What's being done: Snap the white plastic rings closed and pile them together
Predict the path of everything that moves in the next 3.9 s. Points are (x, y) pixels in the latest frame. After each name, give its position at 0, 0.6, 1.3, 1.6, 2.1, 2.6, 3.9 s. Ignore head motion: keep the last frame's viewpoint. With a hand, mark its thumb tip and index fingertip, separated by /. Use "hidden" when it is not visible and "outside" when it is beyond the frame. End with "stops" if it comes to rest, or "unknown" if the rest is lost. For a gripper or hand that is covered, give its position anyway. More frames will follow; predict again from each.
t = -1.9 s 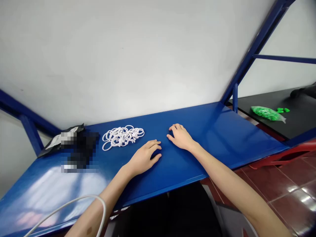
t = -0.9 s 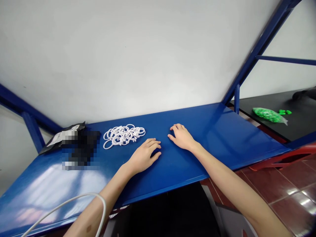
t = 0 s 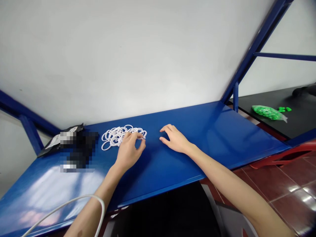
white plastic ring: (143, 134) (151, 143) (153, 146) (153, 143) (183, 123) (186, 123) (186, 123)
left hand: (143, 140)/(142, 139) (152, 142)/(151, 142) (152, 145)/(152, 148) (151, 143)/(153, 142) (133, 134)/(134, 132) (153, 145)/(153, 143) (146, 139)/(150, 136)
right hand: (161, 138)/(160, 133) (154, 142)/(153, 142) (154, 146)/(154, 148) (153, 144)/(154, 144) (181, 123)/(182, 124) (154, 143)/(154, 140) (156, 138)/(156, 138)

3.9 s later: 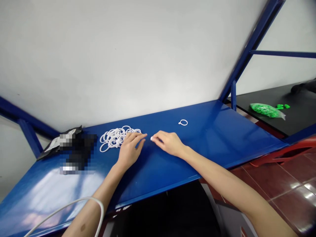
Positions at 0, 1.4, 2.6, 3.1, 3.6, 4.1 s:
white plastic ring: (153, 138) (180, 124) (180, 124) (180, 124) (180, 124) hidden
white plastic ring: hidden (145, 153) (150, 144) (152, 148) (165, 129) hidden
white plastic ring: hidden (137, 134) (137, 134) (137, 134) (137, 134) (145, 136)
left hand: (144, 140)/(148, 136) (143, 149)/(153, 150) (149, 143)/(151, 143) (150, 147)/(152, 151) (141, 139)/(142, 133) (144, 141)/(146, 141)
right hand: (153, 139)/(154, 139) (154, 145)/(154, 147) (153, 144)/(151, 146) (153, 148)/(153, 151) (164, 131)/(165, 131) (166, 128)/(165, 124)

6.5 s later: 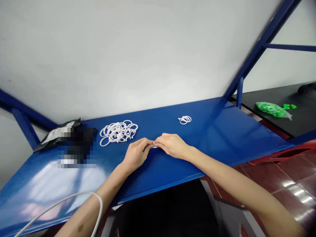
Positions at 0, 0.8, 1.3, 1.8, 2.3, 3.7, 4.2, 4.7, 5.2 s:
white plastic ring: (155, 144) (179, 120) stops
white plastic ring: hidden hidden (152, 140) (151, 135) (153, 140) (153, 140) (179, 119) (172, 118) (172, 118)
left hand: (153, 143)/(154, 146) (132, 132)/(130, 134) (153, 142)/(154, 142) (148, 135)/(147, 134) (153, 140)/(150, 140) (154, 140)/(156, 139) (133, 131)/(135, 130) (150, 139)/(152, 138) (152, 138)/(150, 136)
right hand: (155, 144)/(156, 147) (178, 119)/(178, 119) (155, 140)/(151, 140) (155, 137)/(155, 136) (154, 139)/(153, 141) (154, 140)/(155, 144) (178, 120)/(177, 120) (156, 139)/(153, 132) (154, 139)/(155, 139)

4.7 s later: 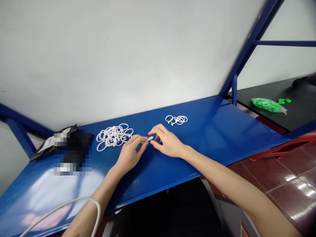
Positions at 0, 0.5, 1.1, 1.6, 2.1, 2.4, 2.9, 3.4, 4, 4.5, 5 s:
white plastic ring: (150, 139) (148, 140) (148, 144) (148, 145) (164, 124) (175, 120) (173, 118) (173, 118) (173, 118) (173, 118) hidden
white plastic ring: hidden hidden hidden hidden hidden hidden (134, 134) (148, 140) (147, 144) (148, 145) (169, 123)
left hand: (147, 141)/(149, 140) (148, 140)/(146, 138) (149, 145)/(149, 143) (148, 146)/(150, 149) (134, 138)/(134, 130) (129, 141)/(128, 140) (137, 139)/(137, 139) (148, 141)/(147, 138) (149, 144)/(146, 145) (149, 145)/(148, 149) (134, 136)/(134, 132)
right hand: (153, 141)/(149, 134) (150, 141)/(151, 141) (151, 145)/(150, 146) (153, 146)/(152, 149) (164, 126)/(165, 127) (174, 121)/(173, 119) (160, 132)/(159, 128) (150, 142)/(152, 142) (149, 146)/(147, 147) (150, 147)/(148, 149) (168, 123)/(167, 123)

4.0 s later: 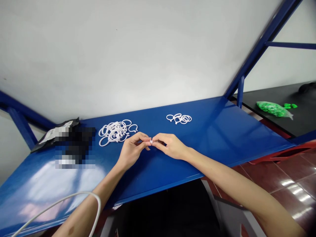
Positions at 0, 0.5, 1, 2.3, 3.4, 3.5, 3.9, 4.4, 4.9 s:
white plastic ring: (151, 142) (152, 143) (173, 121) (174, 124) (174, 124) hidden hidden hidden hidden
white plastic ring: (133, 128) (133, 128) (133, 128) (153, 139) (156, 136) (164, 126) (175, 120) hidden hidden
left hand: (152, 142)/(150, 143) (152, 143)/(151, 146) (136, 133)/(136, 129) (151, 140)/(151, 140) (151, 138)/(153, 135) (144, 134)/(143, 128) (133, 136)/(134, 135) (137, 133)/(141, 128) (138, 132)/(140, 125)
right hand: (152, 144)/(150, 145) (154, 145)/(151, 147) (171, 121)/(171, 121) (155, 139)/(153, 140) (156, 136)/(156, 136) (162, 128)/(162, 128) (173, 122)/(172, 120) (159, 137)/(158, 135) (159, 138)/(157, 137)

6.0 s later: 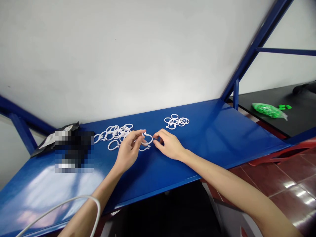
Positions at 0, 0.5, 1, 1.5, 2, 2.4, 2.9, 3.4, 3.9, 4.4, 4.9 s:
white plastic ring: (148, 138) (151, 142) (153, 141) (171, 122) hidden hidden hidden hidden hidden hidden hidden
white plastic ring: (144, 147) (144, 147) (144, 147) (146, 145) (150, 143) (151, 143) (153, 147) (172, 119) hidden hidden hidden
white plastic ring: hidden hidden hidden hidden hidden hidden hidden hidden (135, 133) (151, 142) (153, 146)
left hand: (143, 136)/(145, 131) (151, 142)/(150, 142) (151, 142)/(153, 141) (150, 145)/(148, 147) (149, 141)/(151, 142) (151, 141)/(150, 140) (151, 146)/(152, 149) (132, 137)/(133, 134) (136, 137)/(137, 138) (149, 142)/(150, 141) (151, 147)/(153, 148)
right hand: (154, 141)/(153, 139) (151, 143)/(152, 143) (152, 141)/(152, 143) (168, 126)/(166, 124) (153, 143)/(153, 143) (153, 142)/(152, 141) (153, 146)/(154, 150) (171, 120)/(169, 120) (163, 129)/(160, 126) (153, 142)/(151, 143) (153, 147)/(153, 149)

